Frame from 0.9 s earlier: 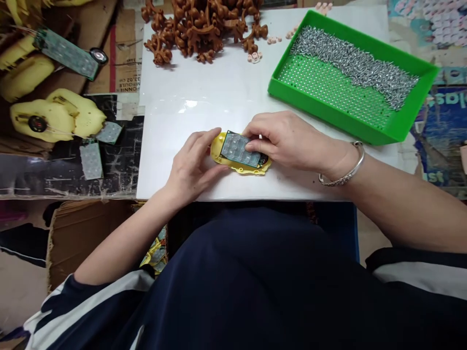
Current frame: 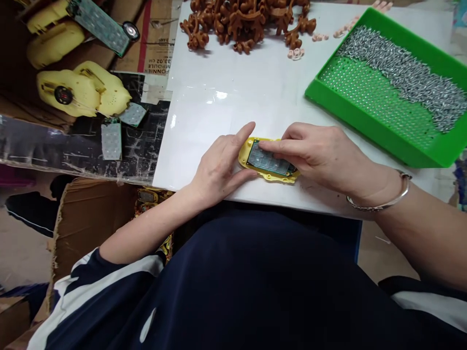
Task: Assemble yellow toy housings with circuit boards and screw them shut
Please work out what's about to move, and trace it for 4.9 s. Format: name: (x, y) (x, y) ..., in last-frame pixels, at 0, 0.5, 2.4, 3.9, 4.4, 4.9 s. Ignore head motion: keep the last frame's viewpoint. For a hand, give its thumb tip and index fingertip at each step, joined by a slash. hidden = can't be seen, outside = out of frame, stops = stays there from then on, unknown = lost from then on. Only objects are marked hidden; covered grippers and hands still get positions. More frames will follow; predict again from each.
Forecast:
yellow toy housing: (269, 161) (269, 162) (297, 161) stops
green circuit board with keypad: (269, 158) (269, 159) (298, 160) stops
left hand: (261, 173)/(261, 119) (262, 174)/(261, 120) (287, 177)/(292, 165) (289, 167)/(288, 173) (291, 168)/(289, 174) (287, 168)/(289, 172)

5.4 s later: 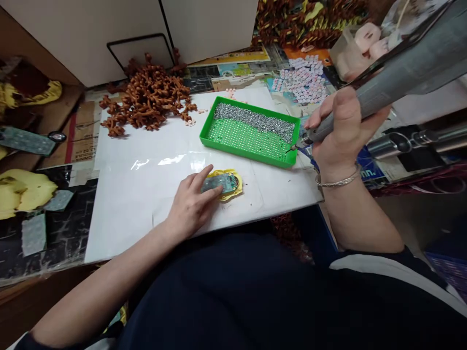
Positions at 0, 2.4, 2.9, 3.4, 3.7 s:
yellow toy housing: hidden (232, 190) (237, 183) (213, 191) (211, 191)
green circuit board with keypad: (220, 184) hidden (236, 180) (213, 189) (210, 190)
gray electric screwdriver: (390, 83) hidden (319, 115) (329, 124) (329, 124)
left hand: (213, 195)/(223, 188) (231, 195)/(232, 193) (230, 197)/(230, 191) (208, 205)/(204, 180) (208, 205)/(203, 176)

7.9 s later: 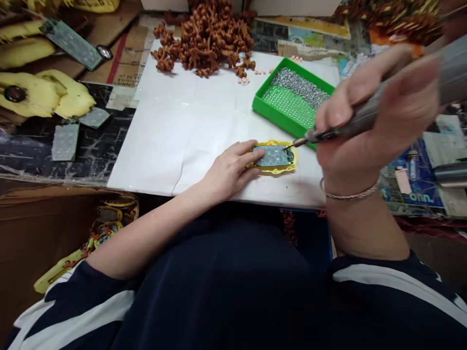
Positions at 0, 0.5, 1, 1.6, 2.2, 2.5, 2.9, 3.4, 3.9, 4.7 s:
yellow toy housing: (272, 157) (220, 161) (220, 161) (220, 161) (230, 157) stops
green circuit board with keypad: (272, 156) (220, 159) (220, 159) (220, 159) (230, 157) stops
gray electric screwdriver: (394, 99) (446, 97) outside stops
brown plastic antlers: hidden hidden hidden (254, 122) (257, 147) (255, 152) (253, 153) (253, 159) (252, 160) (249, 152)
left hand: (258, 169)/(265, 153) (196, 150)/(199, 138) (206, 60)/(202, 57) (247, 134)/(242, 128) (236, 167)/(234, 149) (237, 167)/(234, 150) (238, 167)/(235, 151) stops

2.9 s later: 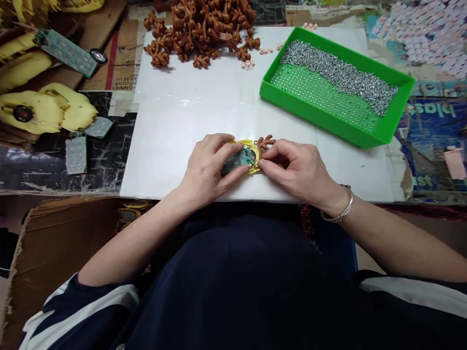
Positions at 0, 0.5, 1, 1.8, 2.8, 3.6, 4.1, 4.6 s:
yellow toy housing: (29, 112) (29, 112) (29, 112) (29, 112) (29, 112) (32, 82) (204, 61) (199, 59)
yellow toy housing: (71, 106) (71, 106) (71, 106) (71, 106) (71, 106) (92, 96) (222, 147) (227, 146)
green circuit board with keypad: (98, 126) (98, 126) (98, 126) (98, 126) (98, 126) (98, 126) (185, 162) (189, 161)
left hand: (248, 166)/(244, 147) (247, 165)/(243, 148) (247, 166)/(244, 149) (249, 167)/(246, 148) (66, 221)/(67, 220) (29, 99)/(22, 83) (196, 92)/(187, 66) (191, 74)/(190, 55)
right hand: (260, 160)/(265, 167) (260, 143)/(261, 140) (258, 142)/(256, 144) (255, 159)/(251, 161) (258, 149)/(256, 151) (253, 150)/(249, 152) (239, 142)/(235, 110) (219, 127)/(214, 122)

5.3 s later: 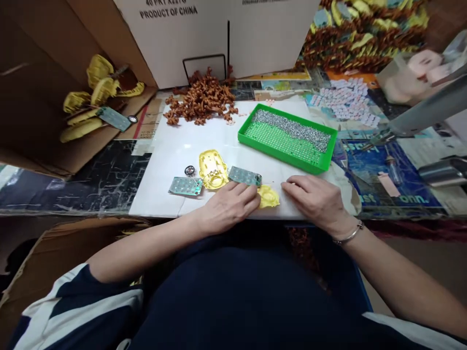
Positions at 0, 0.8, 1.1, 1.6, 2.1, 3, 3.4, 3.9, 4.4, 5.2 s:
green circuit board with keypad: (245, 177) (245, 177) (245, 177) (245, 177) (234, 169) (289, 172) (297, 180) (283, 184) (279, 180) (271, 183)
left hand: (251, 200)/(257, 199) (252, 213)/(250, 202) (252, 212)/(250, 202) (253, 213)/(249, 202) (264, 216)/(266, 208) (279, 208)/(261, 194) (271, 193)/(263, 193) (266, 201)/(260, 205) stops
right hand: (285, 186)/(278, 189) (272, 196)/(267, 197) (274, 198)/(270, 200) (271, 197)/(270, 201) (228, 179)/(239, 169) (283, 167)/(289, 171) (292, 177)/(296, 180) (277, 185)/(284, 184) (271, 179)/(273, 171) (270, 184)/(257, 166)

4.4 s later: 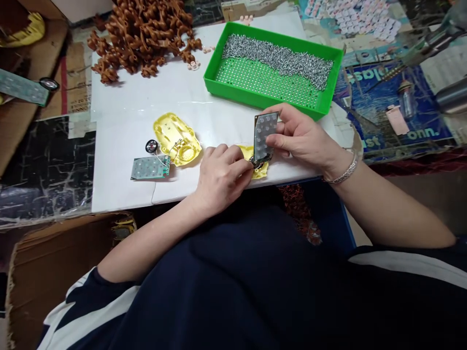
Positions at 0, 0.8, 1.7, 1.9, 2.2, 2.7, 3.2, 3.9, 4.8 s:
yellow toy housing: (250, 161) (251, 163) (249, 164) (246, 165) (234, 163) (230, 163) (224, 162) stops
green circuit board with keypad: (265, 136) (254, 142) (246, 143) (243, 145) (239, 151) (233, 160) stops
left hand: (252, 165)/(247, 171) (253, 165)/(245, 171) (251, 179)/(250, 166) (241, 178)/(249, 165) (227, 174)/(221, 140) (227, 173)/(213, 129) (225, 174)/(209, 129) (224, 173)/(212, 130) (229, 177)/(221, 142)
right hand: (256, 137)/(258, 127) (254, 143)/(236, 123) (244, 141)/(229, 133) (242, 144)/(231, 139) (233, 150)/(229, 146) (230, 161)/(222, 156) (233, 172)/(224, 161) stops

